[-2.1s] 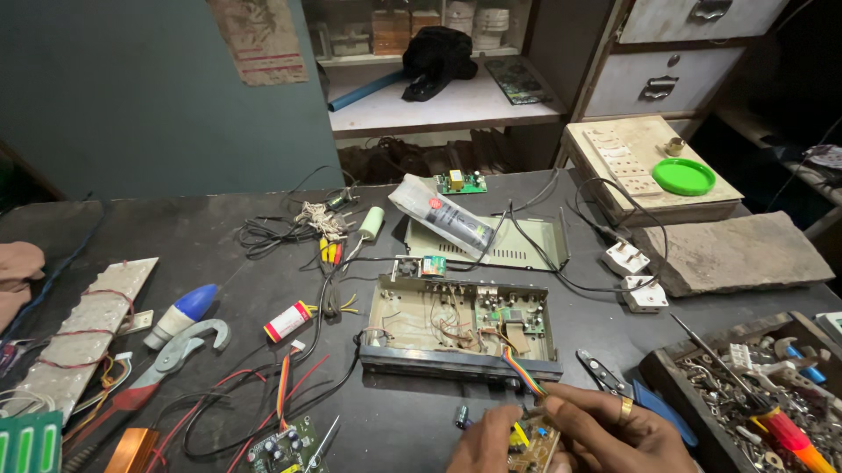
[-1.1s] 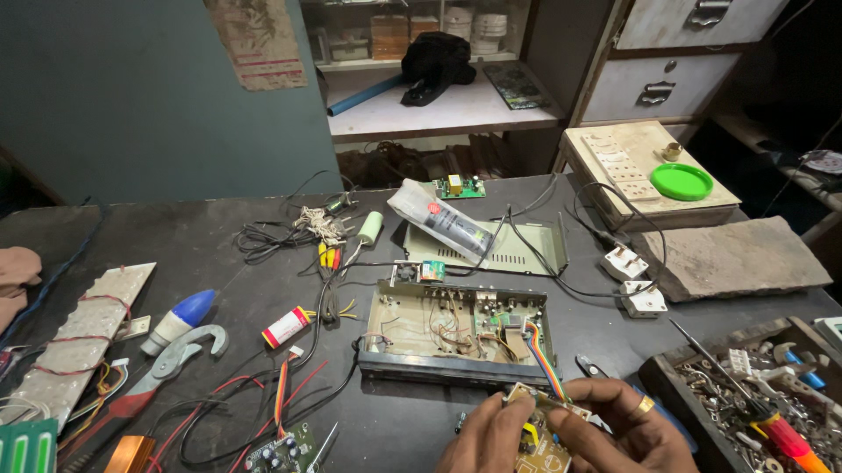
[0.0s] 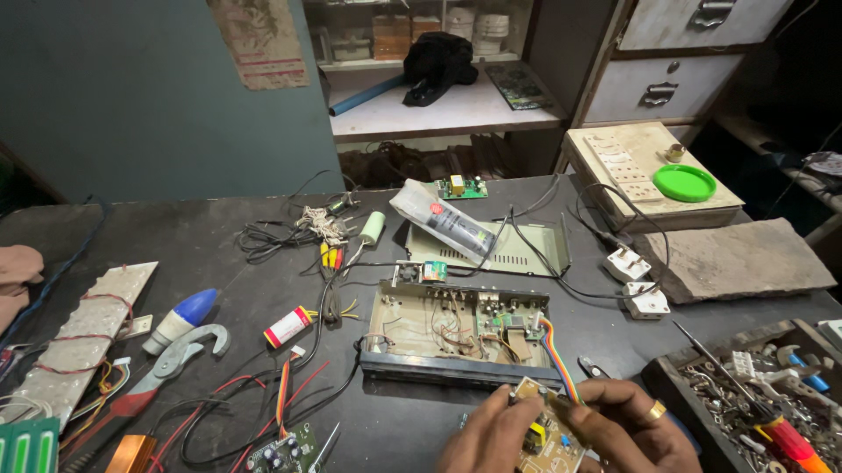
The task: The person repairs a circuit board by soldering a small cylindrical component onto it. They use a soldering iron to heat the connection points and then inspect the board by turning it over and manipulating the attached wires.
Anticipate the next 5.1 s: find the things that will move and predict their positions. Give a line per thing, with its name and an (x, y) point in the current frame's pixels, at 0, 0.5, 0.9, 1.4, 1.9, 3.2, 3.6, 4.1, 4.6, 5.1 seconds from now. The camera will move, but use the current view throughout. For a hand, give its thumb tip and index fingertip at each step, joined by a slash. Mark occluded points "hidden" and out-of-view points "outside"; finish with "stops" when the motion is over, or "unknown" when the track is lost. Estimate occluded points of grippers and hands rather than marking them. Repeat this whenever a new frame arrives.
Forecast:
green and tan circuit board with ribbon cable: (547, 434) (543, 429) (530, 435) (521, 445) (520, 450) (501, 461) (497, 462) (499, 468) (502, 472) outside
left hand: (538, 446)/(533, 404) (540, 441)/(530, 400) (517, 418)/(509, 404) (506, 426)/(497, 412) (502, 428)/(500, 419) (492, 433)/(483, 425) (490, 429)/(486, 424) (489, 433)/(474, 432) (487, 440)/(477, 435) (490, 441)/(479, 436)
right hand: (582, 417)/(583, 400) (587, 417)/(590, 400) (570, 428)/(575, 409) (559, 437)/(562, 416) (554, 445)/(557, 422) (541, 430)/(530, 438) (533, 434)/(524, 437) (529, 442)/(525, 435) (527, 446)/(520, 439) (528, 446)/(520, 441)

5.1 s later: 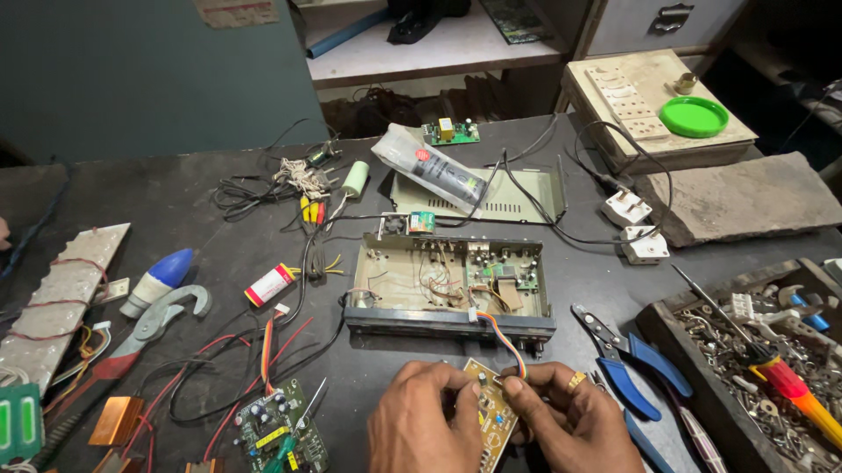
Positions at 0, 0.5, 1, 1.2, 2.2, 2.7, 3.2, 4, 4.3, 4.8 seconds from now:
green and tan circuit board with ribbon cable: (491, 417) (486, 414) (483, 412) (486, 413) (480, 404) (484, 404) (468, 391) (451, 382) stops
red and yellow soldering iron: (767, 363) (767, 363) (767, 363) (767, 363) (767, 363) (767, 363) (767, 363) (757, 362) (768, 356) (693, 362)
left hand: (474, 387)/(463, 383) (467, 385)/(462, 376) (505, 447)/(476, 383) (494, 446)/(478, 376) (470, 425)/(461, 373) (470, 419)/(465, 370) (470, 400)/(463, 366) (463, 378)/(457, 366) stops
right hand: (515, 390)/(507, 384) (515, 386)/(506, 381) (515, 386)/(509, 380) (517, 383)/(509, 380) (508, 374)/(496, 374) (512, 373)/(496, 375) (546, 352)/(525, 350) (781, 356)/(749, 360) (789, 358)/(747, 356) (742, 375)/(692, 371)

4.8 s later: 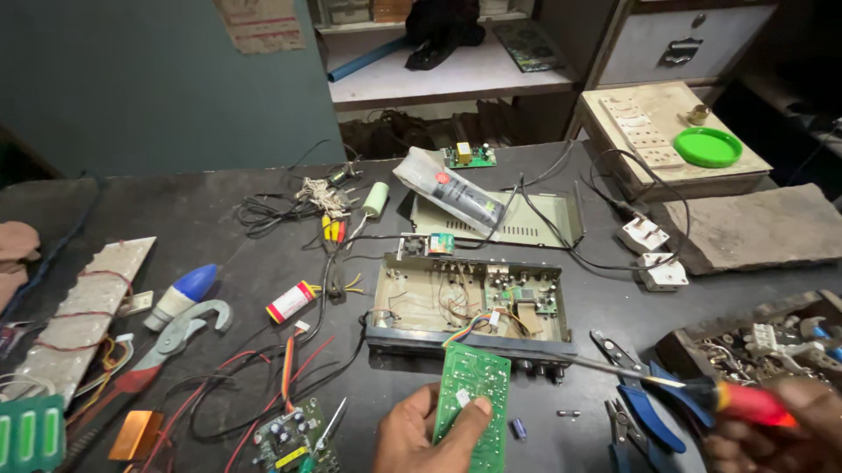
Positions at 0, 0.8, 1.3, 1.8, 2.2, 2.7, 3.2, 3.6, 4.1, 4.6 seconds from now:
red and yellow soldering iron: (717, 395) (644, 428) (639, 427) (641, 427) stops
right hand: (767, 411)/(714, 405) (713, 438)/(678, 411) (703, 437)/(667, 411) (708, 437)/(671, 411) (708, 435)/(673, 411) (705, 433)/(666, 406) (708, 433)/(673, 409) stops

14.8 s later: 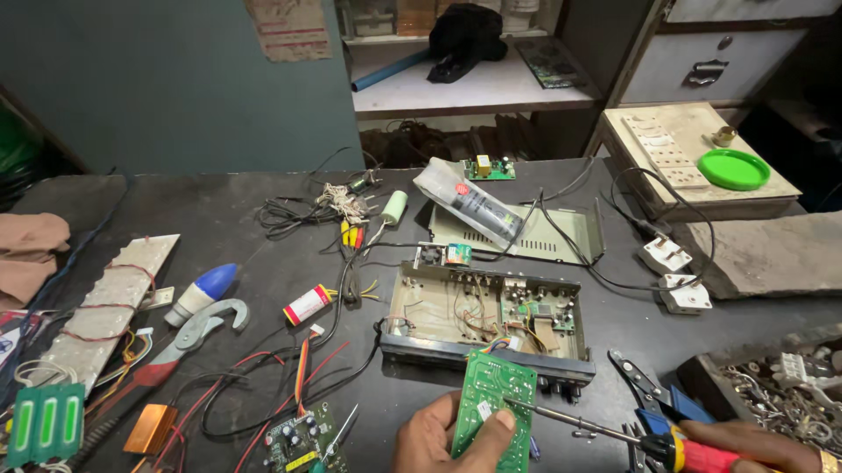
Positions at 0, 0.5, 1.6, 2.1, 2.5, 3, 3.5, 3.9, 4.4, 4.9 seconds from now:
green and tan circuit board with ribbon cable: (495, 414) (494, 414) (495, 424) (498, 422) (496, 434) (491, 451) (490, 462) (489, 442) (490, 437) (494, 436)
red and yellow soldering iron: (672, 451) (671, 451) (674, 458) (678, 446) (673, 449) (677, 463) outside (677, 448) (661, 438) (671, 434)
left hand: (504, 414)/(504, 402) (506, 410)/(506, 403) (507, 426)/(509, 413) (511, 424)/(516, 419) (509, 431)/(517, 426) (508, 451)/(512, 440) outside/(509, 451) (512, 458)/(505, 428) (512, 451)/(511, 427) (514, 447)/(517, 426)
right hand: (733, 461)/(699, 425) (732, 459)/(692, 422) (743, 468)/(705, 433) (760, 470)/(716, 437) (746, 461)/(706, 430) outside/(702, 448) outside/(708, 460) (760, 465)/(705, 435) (731, 454)/(688, 423) (755, 444)/(705, 417)

